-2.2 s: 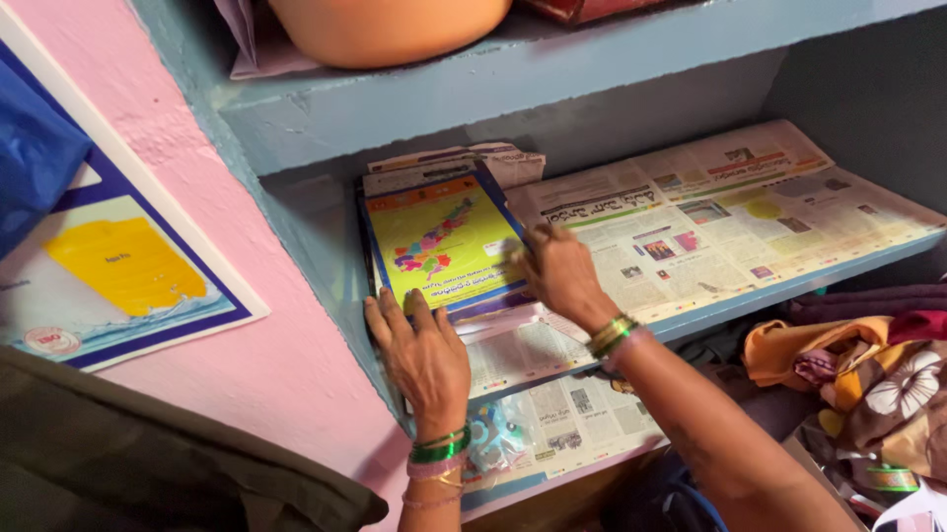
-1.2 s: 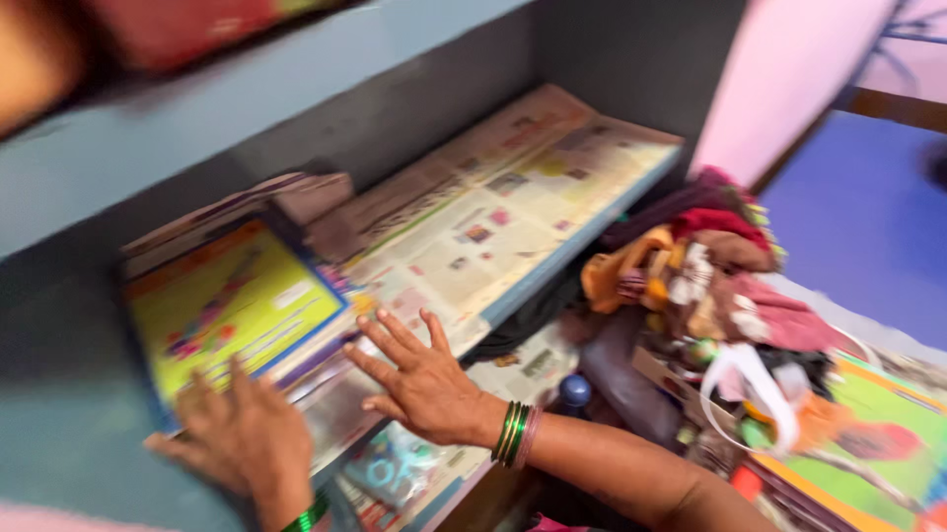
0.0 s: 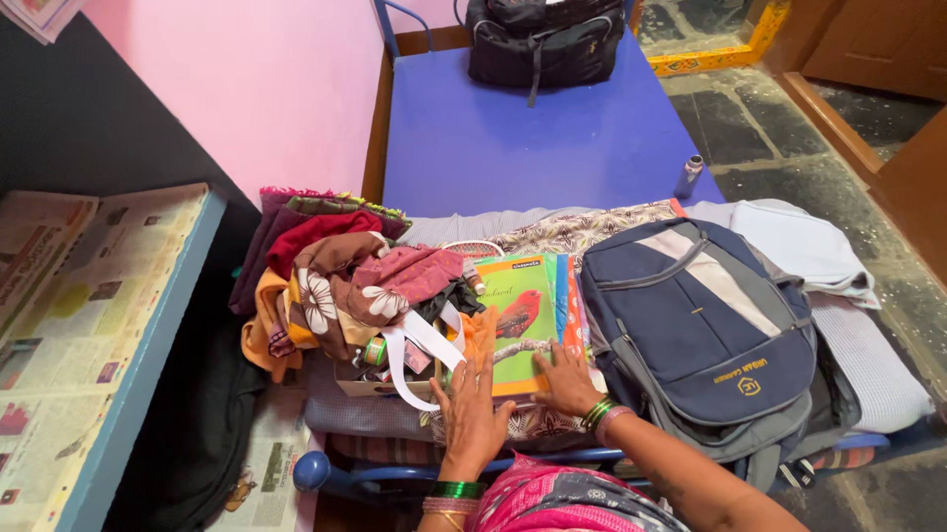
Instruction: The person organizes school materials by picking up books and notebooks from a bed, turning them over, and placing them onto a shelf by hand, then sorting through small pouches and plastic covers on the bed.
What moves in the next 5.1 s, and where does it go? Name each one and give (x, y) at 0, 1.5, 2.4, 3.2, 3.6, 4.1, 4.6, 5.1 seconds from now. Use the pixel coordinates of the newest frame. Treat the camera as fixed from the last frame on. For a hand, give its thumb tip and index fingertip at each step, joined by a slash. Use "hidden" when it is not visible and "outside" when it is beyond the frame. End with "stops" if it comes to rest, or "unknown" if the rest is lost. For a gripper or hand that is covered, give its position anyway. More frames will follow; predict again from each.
green notebook with red bird cover: (511, 325) (505, 320) (482, 324) (462, 250) (465, 225) (471, 256) (449, 297) (433, 316)
left hand: (514, 407)/(485, 353) (496, 399)/(472, 349) (504, 299)/(487, 252) (417, 253)/(408, 231) (417, 251)/(411, 217) (420, 270)/(377, 245) (505, 310)/(477, 247) (472, 255)/(432, 203)
right hand: (536, 396)/(538, 352) (516, 338)/(528, 326) (527, 357)/(523, 314) (535, 277)/(531, 246) (542, 246)/(529, 217) (525, 279)/(516, 254) (504, 317)/(491, 302) (491, 335)/(479, 313)

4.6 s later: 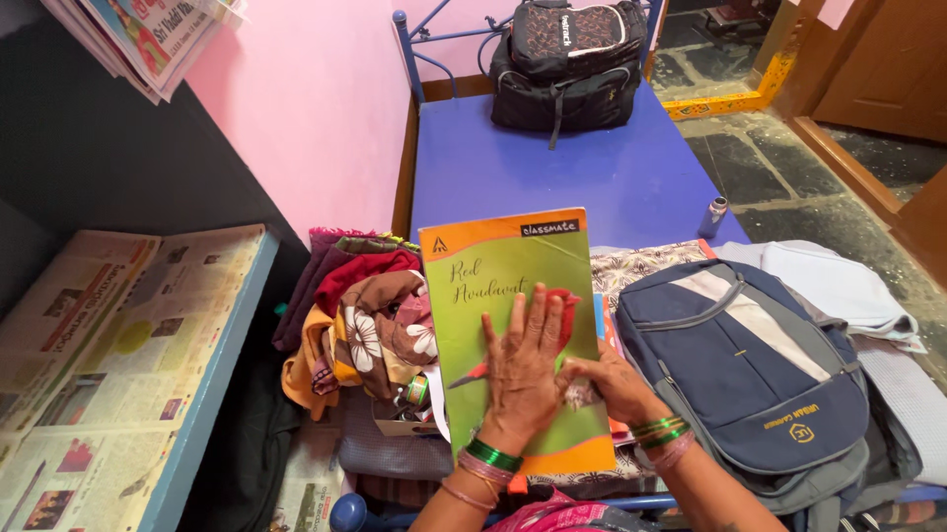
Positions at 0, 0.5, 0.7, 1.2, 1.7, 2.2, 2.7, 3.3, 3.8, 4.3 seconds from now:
green notebook with red bird cover: (518, 343) (503, 362) (503, 367) (533, 347) (523, 323) (543, 369) (556, 373) (527, 337) (526, 316) (559, 289)
left hand: (584, 357)/(552, 294) (553, 302)/(514, 252) (608, 337)/(594, 274) (507, 325)/(473, 285) (479, 337)/(513, 318) (473, 341)/(517, 322) (477, 346)/(529, 328) (493, 342)/(489, 325) (487, 318)/(464, 298) (519, 360)/(489, 320)
right hand: (570, 363)/(554, 347) (558, 381)/(543, 358) (567, 385)/(551, 354) (578, 363)/(566, 331) (518, 406)/(504, 348) (533, 320)/(546, 263) (551, 282)/(561, 224) (580, 332)/(568, 293) (578, 326)/(572, 287) (602, 300)/(601, 266)

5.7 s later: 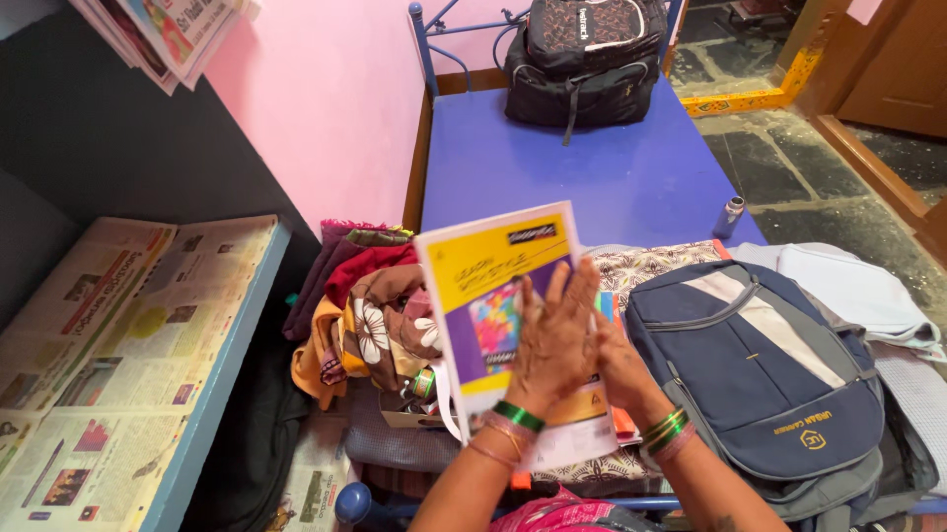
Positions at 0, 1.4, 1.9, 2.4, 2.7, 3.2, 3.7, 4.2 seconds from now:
green notebook with red bird cover: (518, 337) (568, 279) (571, 250) (561, 275) (554, 264) (522, 278) (516, 325) (510, 350)
left hand: (609, 328)/(593, 267) (512, 324)/(527, 307) (502, 298)/(513, 278) (516, 315)/(524, 290) (511, 311)/(524, 291) (511, 298)/(521, 269) (558, 317)/(533, 270) (554, 301)/(519, 251)
right hand: (581, 341)/(566, 305) (620, 278)/(620, 254) (600, 305)/(622, 240) (596, 312)/(632, 260) (540, 339)/(560, 287) (567, 349)/(542, 324) (605, 345)/(591, 333) (597, 359)/(580, 347)

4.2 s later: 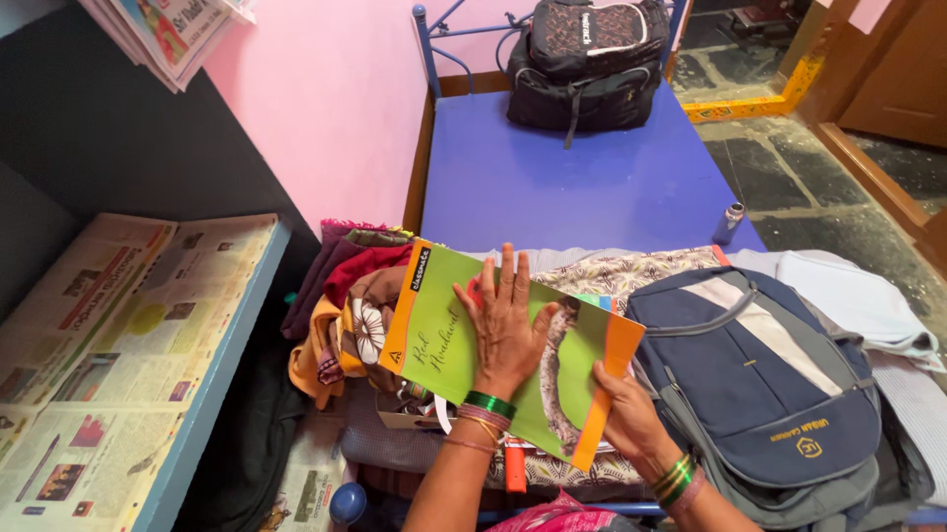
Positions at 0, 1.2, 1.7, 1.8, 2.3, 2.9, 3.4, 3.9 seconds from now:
green notebook with red bird cover: (511, 352) (558, 263) (541, 277) (534, 279) (473, 303) (238, 475) outside outside
left hand: (555, 304)/(521, 253) (546, 334)/(537, 304) (517, 341)/(504, 312) (517, 345)/(496, 314) (503, 422)/(446, 387) outside outside unknown
right hand: (597, 363)/(580, 350) (660, 320)/(637, 304) (615, 343)/(614, 299) (613, 340)/(611, 295) (567, 341)/(553, 298) (394, 447)/(357, 395) outside outside

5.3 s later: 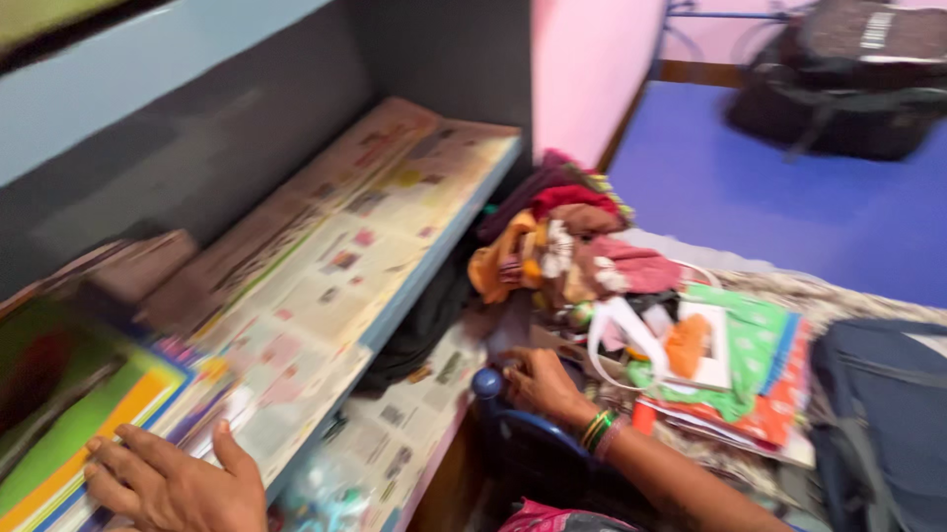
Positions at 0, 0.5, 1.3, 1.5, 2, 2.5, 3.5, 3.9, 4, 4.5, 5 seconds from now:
small pink and white book with picture cover: (695, 344) (695, 344) (715, 321) (712, 319) (705, 322) (707, 313) (799, 276) (814, 241) (799, 245) (778, 239) (813, 234)
left hand: (224, 442)/(139, 446) (594, 366)/(583, 330) (694, 364)/(688, 339) (682, 359)/(677, 339) (683, 353)/(683, 336) (678, 349)/(678, 332) (735, 374)/(742, 335) (785, 297)/(788, 241) (768, 244)/(752, 188) (829, 325)/(853, 275) (712, 222)/(672, 187)
right hand: (505, 371)/(500, 364) (701, 392)/(700, 379) (707, 378)/(715, 367) (702, 370)/(726, 362) (692, 362)/(720, 357) (684, 352)/(710, 346) (792, 341)/(793, 332) (811, 329)/(801, 307) (797, 333)/(790, 308) (788, 336)/(794, 307) (811, 322)/(802, 302)

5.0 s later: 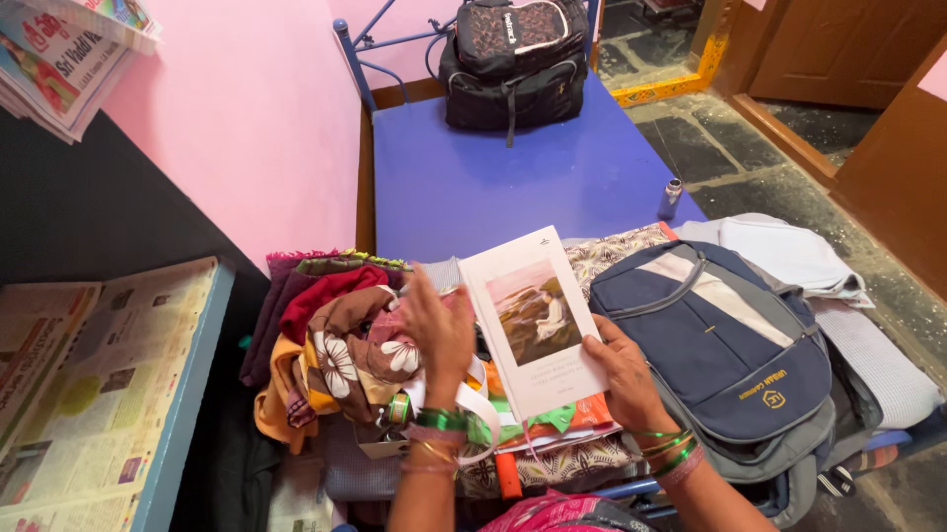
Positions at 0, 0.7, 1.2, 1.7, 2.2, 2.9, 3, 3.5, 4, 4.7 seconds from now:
small pink and white book with picture cover: (534, 322) (530, 329) (547, 353) (550, 361) (546, 370) (504, 316) (499, 309) (483, 299) (540, 303) (541, 328)
left hand: (464, 286)/(411, 264) (482, 325)/(518, 313) (497, 329)/(535, 314) (479, 324)/(519, 308) (506, 321)/(529, 307) (442, 296)/(478, 278) (433, 289)/(473, 273) (417, 278)/(450, 261) (546, 300)/(521, 267) (531, 277)/(494, 241)
right hand: (585, 344)/(570, 324) (511, 433)/(509, 357) (509, 355)/(505, 292) (507, 392)/(489, 335) (508, 305)/(512, 246) (547, 307)/(555, 253) (557, 297)/(553, 260) (547, 328)/(547, 277) (558, 328)/(535, 307) (589, 352)/(553, 336)

